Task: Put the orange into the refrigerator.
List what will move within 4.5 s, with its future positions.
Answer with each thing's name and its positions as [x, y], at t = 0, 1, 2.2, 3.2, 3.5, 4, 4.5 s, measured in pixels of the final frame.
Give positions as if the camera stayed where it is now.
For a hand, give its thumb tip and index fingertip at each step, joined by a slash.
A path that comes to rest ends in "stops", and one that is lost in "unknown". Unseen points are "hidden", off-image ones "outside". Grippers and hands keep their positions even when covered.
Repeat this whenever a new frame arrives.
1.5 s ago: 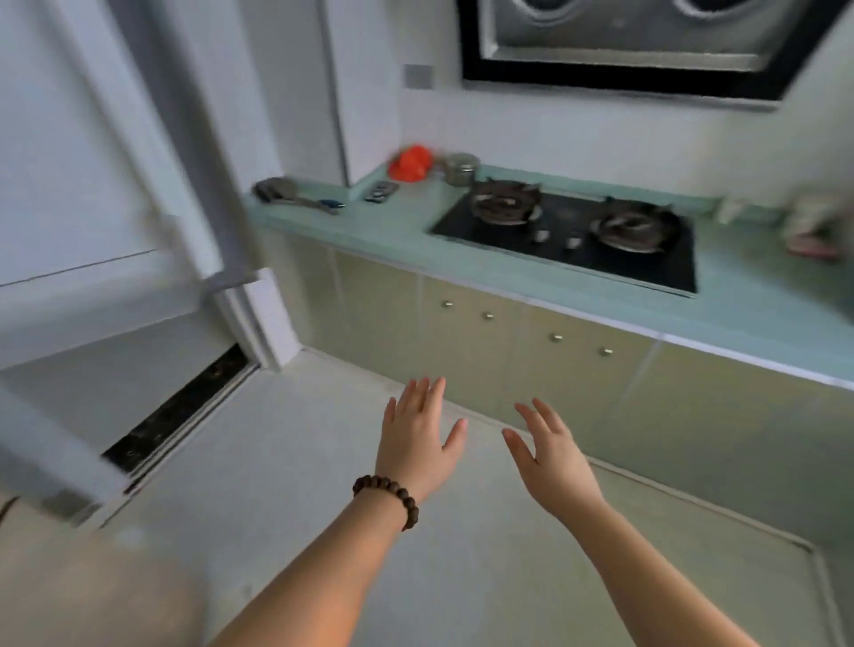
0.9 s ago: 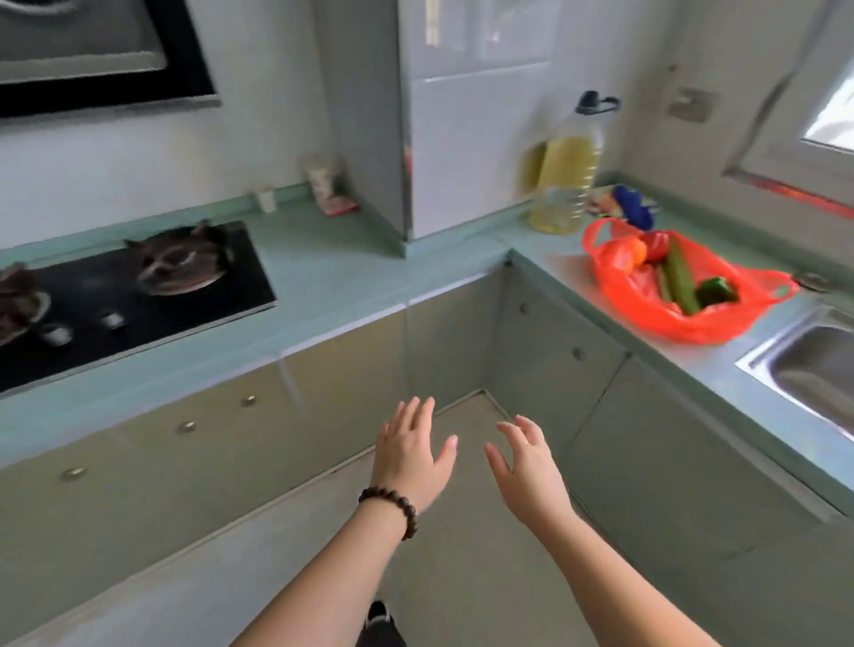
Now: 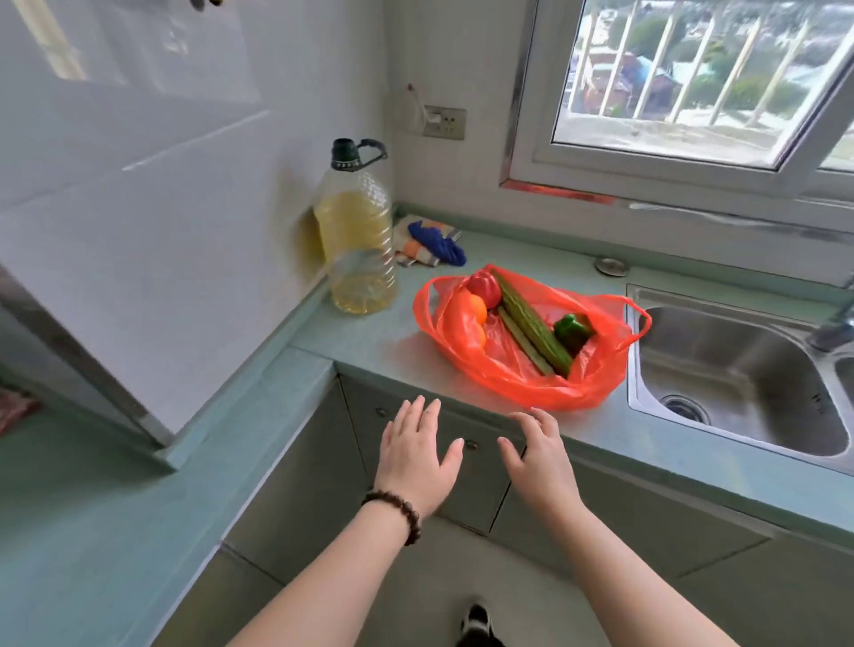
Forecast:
orange: hidden [464, 347] [519, 319] outside hidden hidden hidden
orange: [474, 310] [474, 310] [568, 315] hidden hidden hidden hidden
left hand: [457, 434]/[433, 393] [481, 346]/[466, 317] [531, 324]/[521, 289] unknown
right hand: [501, 436]/[509, 411] [475, 312]/[470, 291] [555, 317]/[583, 296] unknown

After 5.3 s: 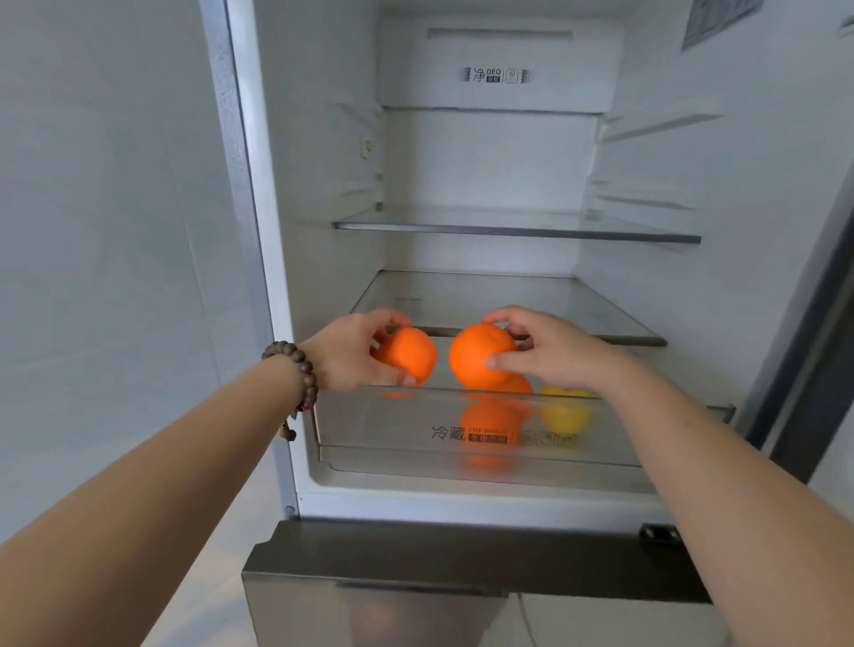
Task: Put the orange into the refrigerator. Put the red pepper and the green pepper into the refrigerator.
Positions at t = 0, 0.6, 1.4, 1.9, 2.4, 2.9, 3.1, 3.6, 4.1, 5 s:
orange: [408, 355] [397, 375] [407, 397] [413, 410] stops
orange: [480, 356] [457, 375] [460, 396] stops
left hand: [414, 383]/[414, 324] [400, 390]/[403, 339] unknown
right hand: [484, 360]/[479, 318] [461, 370]/[449, 342] [463, 399]/[451, 363] [456, 390]/[449, 355] [457, 354]/[453, 365] [515, 556]/[533, 487] outside unknown

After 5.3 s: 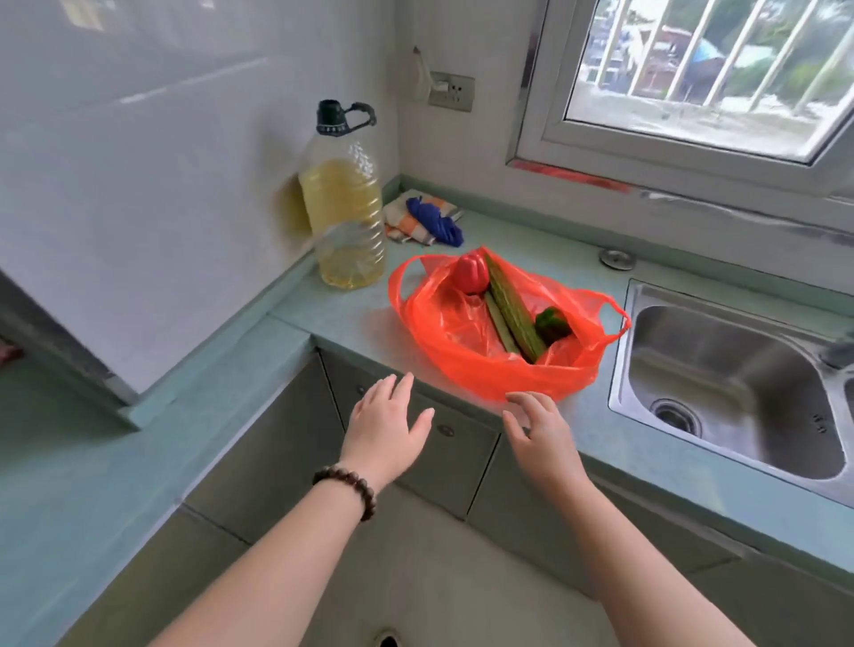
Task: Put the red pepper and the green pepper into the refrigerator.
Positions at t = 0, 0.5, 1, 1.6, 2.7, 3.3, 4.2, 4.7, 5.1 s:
red bell pepper: [470, 273] [470, 273] [470, 273] [479, 269] [687, 369] hidden hidden hidden hidden
green bell pepper: [552, 324] [552, 324] [547, 321] [548, 325] [734, 475] hidden hidden hidden hidden
left hand: [428, 404]/[405, 368] [473, 306]/[460, 281] [488, 284]/[473, 254] [488, 275]/[469, 249] [670, 391]/[705, 343] unknown
right hand: [505, 412]/[502, 395] [532, 320]/[534, 304] [530, 327]/[551, 299] [527, 334]/[553, 305] [679, 433]/[773, 468] unknown

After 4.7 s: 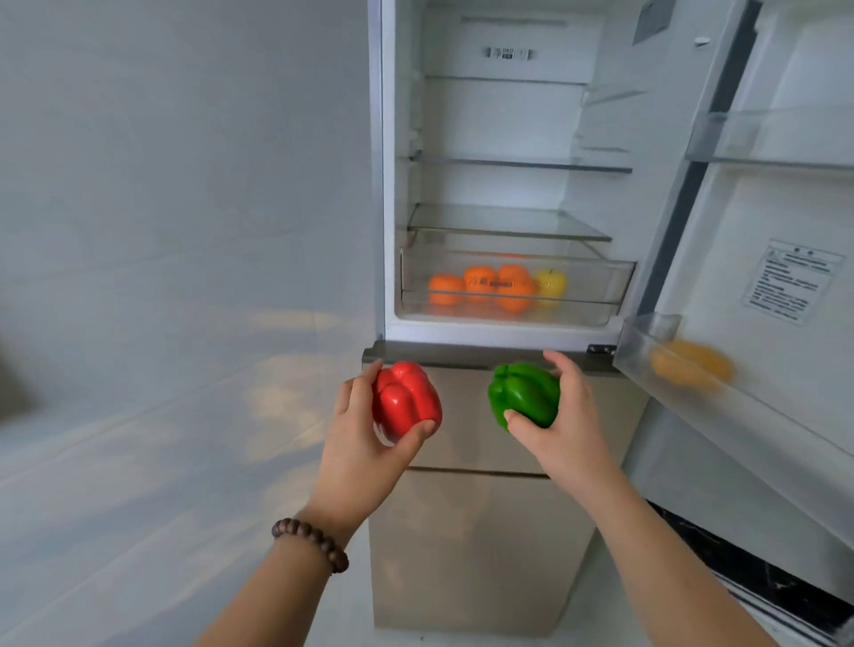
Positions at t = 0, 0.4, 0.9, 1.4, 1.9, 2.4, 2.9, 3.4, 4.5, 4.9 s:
red bell pepper: [406, 402] [457, 246] [449, 206] [444, 221] [444, 221] [448, 202] stops
green bell pepper: [524, 395] [529, 240] [493, 199] [453, 195] [445, 193] [444, 185] stops
left hand: [431, 426]/[385, 361] [475, 267]/[443, 220] [459, 225]/[445, 185] [454, 241]/[441, 201] [454, 240]/[443, 202] [459, 214]/[437, 179] [457, 209]/[436, 179] [454, 209]/[430, 191] [462, 204]/[445, 189] [451, 259]/[435, 228]
right hand: [502, 414]/[539, 350] [516, 247]/[536, 211] [484, 200]/[503, 176] [444, 202]/[452, 187] [437, 199]/[447, 185] [474, 204]/[482, 191] [494, 235]/[491, 228] [497, 232]/[490, 226] [491, 228]/[490, 216] [481, 275]/[486, 255]

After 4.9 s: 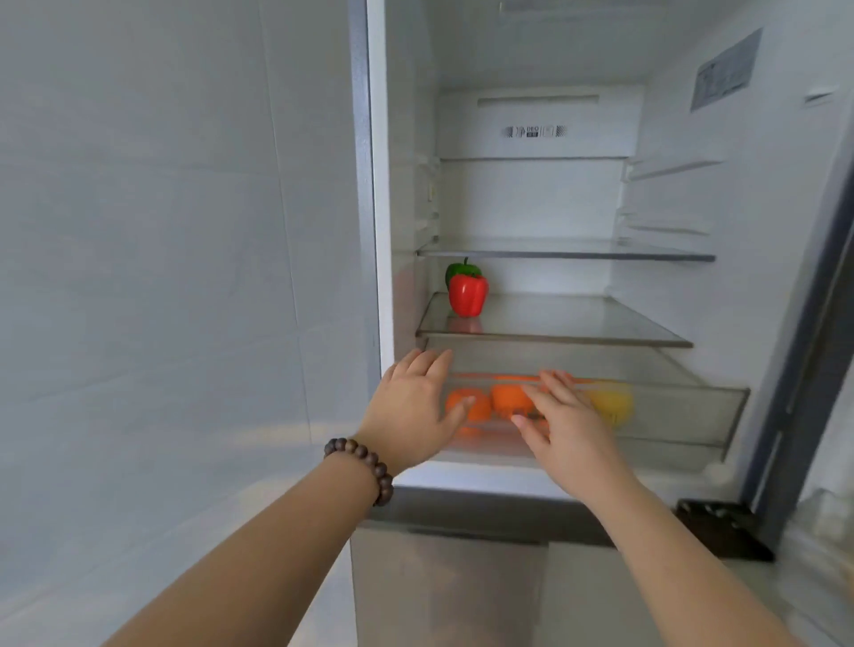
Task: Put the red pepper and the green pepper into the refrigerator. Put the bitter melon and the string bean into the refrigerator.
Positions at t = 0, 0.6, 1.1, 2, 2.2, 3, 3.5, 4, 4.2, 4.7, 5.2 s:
left hand: [471, 393]/[447, 344] outside unknown
right hand: [515, 412]/[521, 378] outside outside unknown

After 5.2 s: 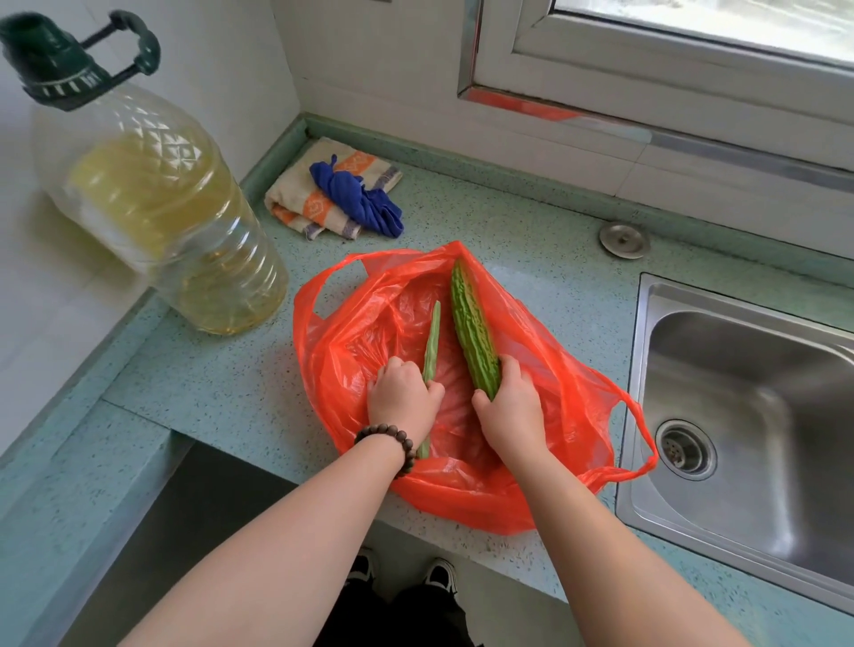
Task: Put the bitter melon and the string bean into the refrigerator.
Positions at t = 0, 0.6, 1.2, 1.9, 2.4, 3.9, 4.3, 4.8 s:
bitter melon: [475, 339] [500, 230] outside hidden hidden hidden hidden hidden
string bean: [430, 367] [414, 254] [778, 453] hidden hidden hidden hidden hidden
left hand: [431, 377]/[418, 389] [409, 284]/[405, 289] [704, 469]/[695, 461] unknown
right hand: [480, 391]/[499, 355] [487, 303]/[516, 261] outside unknown

